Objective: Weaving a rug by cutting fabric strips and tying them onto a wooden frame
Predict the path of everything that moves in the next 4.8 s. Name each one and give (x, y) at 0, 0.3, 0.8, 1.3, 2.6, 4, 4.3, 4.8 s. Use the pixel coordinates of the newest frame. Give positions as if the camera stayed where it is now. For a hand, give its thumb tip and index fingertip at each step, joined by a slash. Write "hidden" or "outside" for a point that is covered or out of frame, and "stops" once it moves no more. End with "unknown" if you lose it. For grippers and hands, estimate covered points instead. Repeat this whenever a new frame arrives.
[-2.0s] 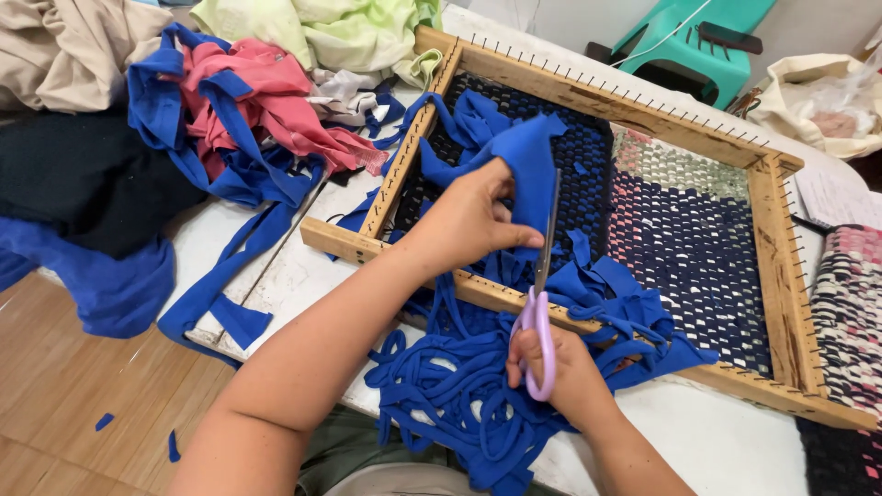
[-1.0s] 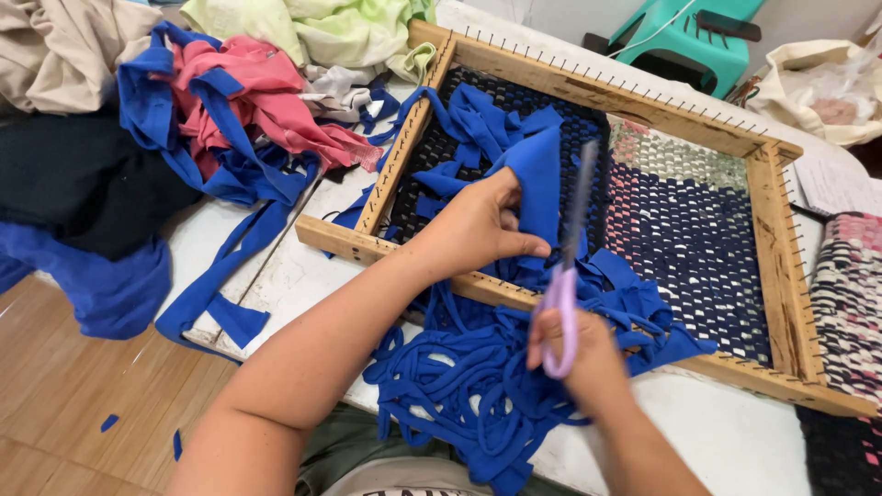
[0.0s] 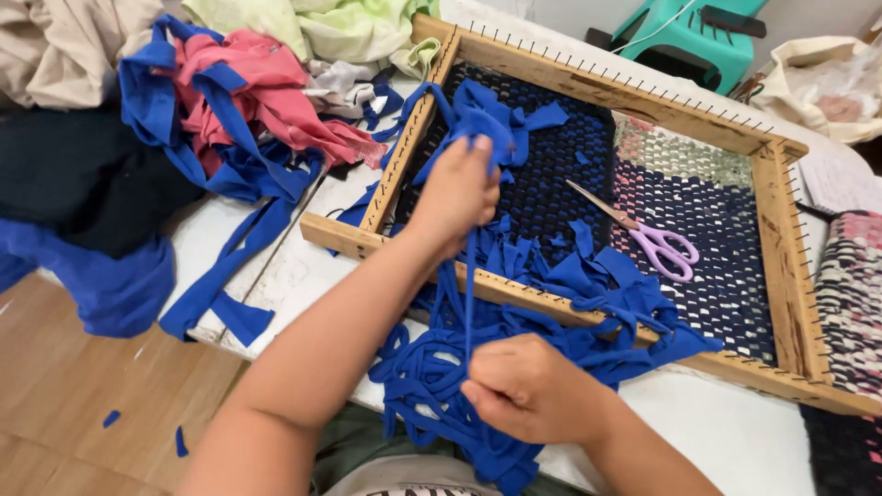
long blue fabric strip: (471, 262) (529, 276) (617, 268) (596, 262) (616, 263) (605, 260) (610, 284) (588, 248)
left hand: (485, 137)/(496, 140) (536, 195)/(525, 151) (604, 267)/(612, 255) (601, 269)/(596, 232) (600, 276)/(605, 259) (594, 268)/(592, 257) (597, 287)/(600, 270) (574, 251)/(578, 237)
right hand: (467, 388)/(494, 402) (565, 296)/(570, 324) (622, 258)/(628, 228) (594, 277)/(684, 225) (641, 259)/(633, 263) (615, 261)/(621, 269) (649, 256)/(648, 266) (590, 262)/(594, 262)

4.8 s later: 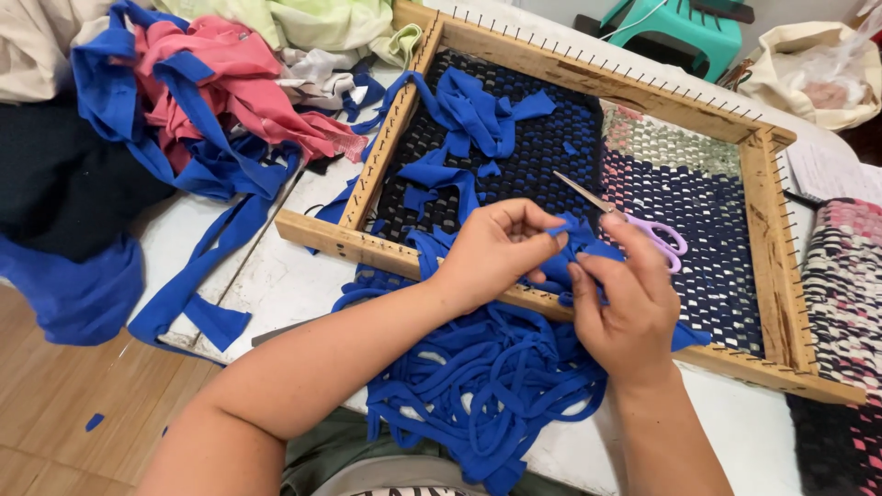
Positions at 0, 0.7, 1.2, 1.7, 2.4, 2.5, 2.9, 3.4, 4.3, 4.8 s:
long blue fabric strip: (572, 241) (563, 234) (575, 245) (583, 260) (593, 257) (588, 257) (581, 267) (585, 256) (575, 266) (581, 261)
left hand: (558, 244)/(562, 229) (558, 237)/(566, 228) (566, 230)/(579, 226) (569, 259)/(592, 250) (573, 265)/(597, 244) (573, 263)/(596, 243) (573, 274)/(603, 248) (576, 251)/(588, 231) (560, 250)/(588, 248) (561, 246)/(577, 250)
right hand: (574, 256)/(578, 256) (576, 257)/(575, 240) (571, 270)/(571, 268) (578, 268)/(627, 271) (617, 252)/(630, 250) (603, 258)/(612, 253) (588, 263)/(600, 262) (573, 267)/(577, 265) (578, 260)/(580, 273) (588, 263)/(590, 263)

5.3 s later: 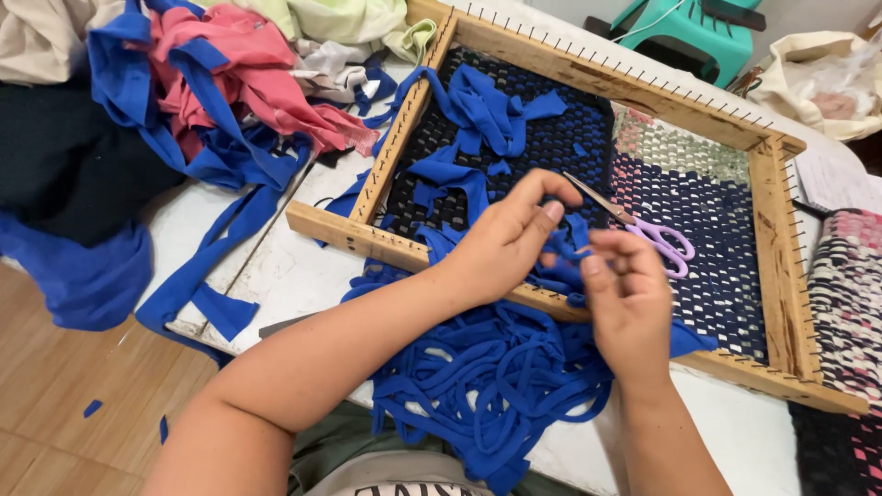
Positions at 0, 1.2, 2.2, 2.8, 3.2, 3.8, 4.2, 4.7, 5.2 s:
scissors with lilac handles: (631, 220) (631, 220) (631, 220) (631, 220) (631, 224) (625, 241) (700, 195) (562, 225) (558, 230)
long blue fabric strip: (569, 241) (483, 292) (601, 254) (587, 245) (555, 217) (520, 173) (512, 152) (495, 130) (524, 155)
left hand: (552, 206)/(579, 199) (532, 159)/(519, 158) (565, 257)/(569, 244) (581, 255)/(589, 246) (550, 217)/(563, 211) (526, 182)/(533, 167) (513, 160)/(519, 147) (504, 132)/(499, 112) (531, 160)/(528, 136)
right hand: (588, 259)/(589, 242) (478, 365)/(505, 390) (645, 257)/(627, 283) (556, 279)/(553, 292) (662, 267)/(668, 236) (648, 288)/(661, 287) (699, 248)/(712, 237) (534, 301)/(572, 247) (534, 294)/(557, 265)

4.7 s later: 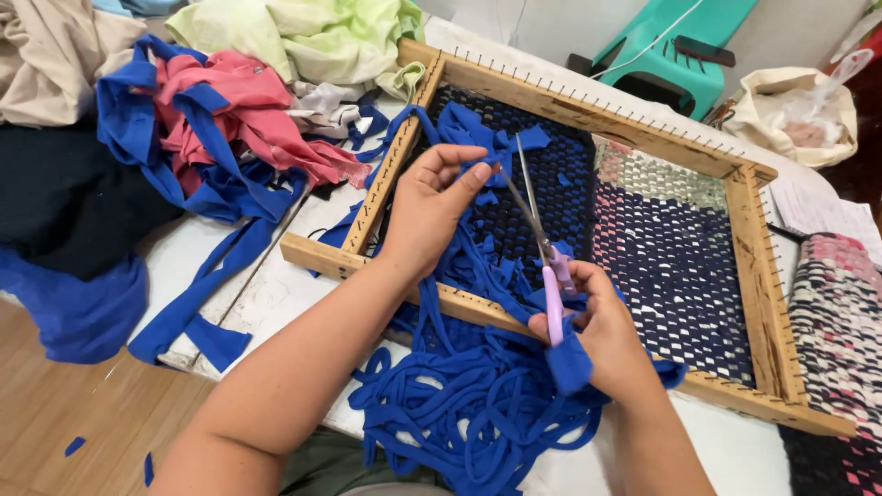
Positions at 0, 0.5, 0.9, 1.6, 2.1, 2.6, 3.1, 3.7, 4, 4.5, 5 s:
scissors with lilac handles: (547, 254) (544, 259) (547, 258) (548, 257) (550, 259) (608, 249) (602, 267) (610, 246) (556, 252) stops
long blue fabric strip: (482, 165) (510, 188) (507, 195) (507, 189) (513, 196) (534, 246) (558, 280) (535, 208) (499, 175) (513, 192) (508, 195)
left hand: (491, 167)/(485, 148) (516, 193)/(513, 171) (524, 201)/(520, 175) (518, 203)/(494, 158) (524, 210)/(499, 163) (538, 260)/(530, 196) (534, 293)/(570, 236) (528, 221)/(532, 211) (506, 184)/(510, 175) (513, 199)/(516, 187) (515, 202)/(519, 190)
right hand: (524, 327)/(559, 274) (524, 320)/(546, 292) (530, 310)/(546, 296) (530, 307)/(549, 297) (524, 312)/(549, 299) (560, 293)/(582, 263) (544, 286)/(586, 276) (566, 276)/(594, 260) (535, 306)/(556, 282) (531, 306)/(551, 297) (534, 306)/(556, 301)

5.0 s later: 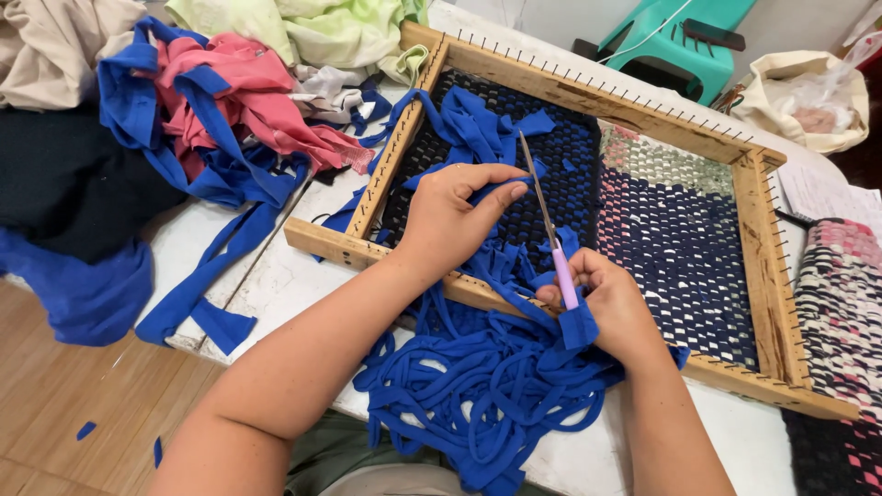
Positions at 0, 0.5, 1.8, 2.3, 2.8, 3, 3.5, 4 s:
scissors with lilac handles: (554, 242) (556, 242) (650, 226) stops
long blue fabric strip: (510, 182) (510, 194) (530, 272) (542, 309) (533, 303) (493, 321) (449, 324) (451, 197)
left hand: (516, 189)/(521, 176) (522, 199)/(527, 185) (532, 209)/(544, 211) (527, 277)/(524, 235) (543, 306)/(538, 273) (505, 263)/(510, 241) (457, 162)/(462, 185) (540, 273)/(518, 272)
right hand: (536, 295)/(559, 289) (532, 295)/(562, 293) (545, 305)/(518, 324) (581, 350)/(571, 352) (529, 332)/(513, 343) (483, 410)/(495, 420) (427, 488)/(480, 482) (472, 364)/(448, 371)

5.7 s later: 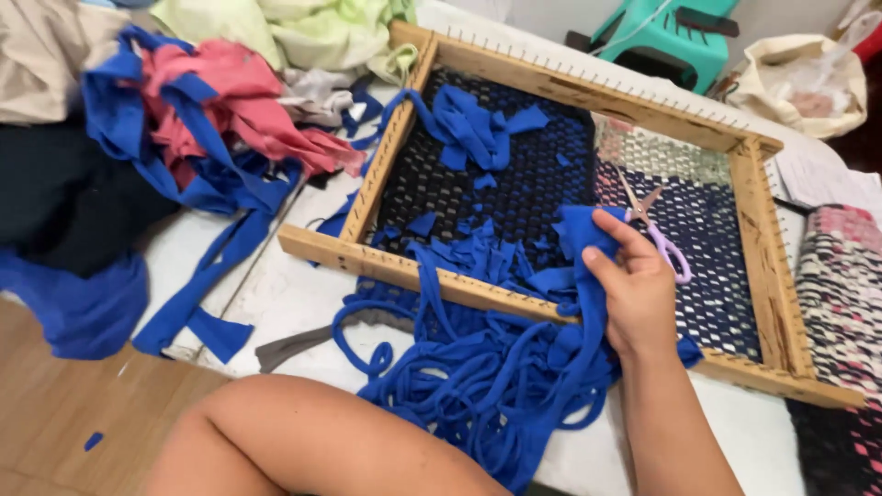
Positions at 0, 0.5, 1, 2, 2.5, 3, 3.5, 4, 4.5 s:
scissors with lilac handles: (644, 220) (644, 220) (644, 220) (644, 220) (643, 220) (719, 187) (631, 210) (672, 199) (635, 212)
long blue fabric strip: (590, 269) (595, 242) (553, 266) (579, 278) (543, 263) (546, 271) (546, 264) (562, 267) (540, 263)
right hand: (582, 258)/(599, 220) (594, 260)/(637, 201) (570, 270)/(595, 210) (629, 239)/(623, 228) (659, 264)/(670, 268) (660, 242)/(671, 209) (577, 277)/(595, 239) (596, 241)/(615, 234) (575, 263)/(593, 250)

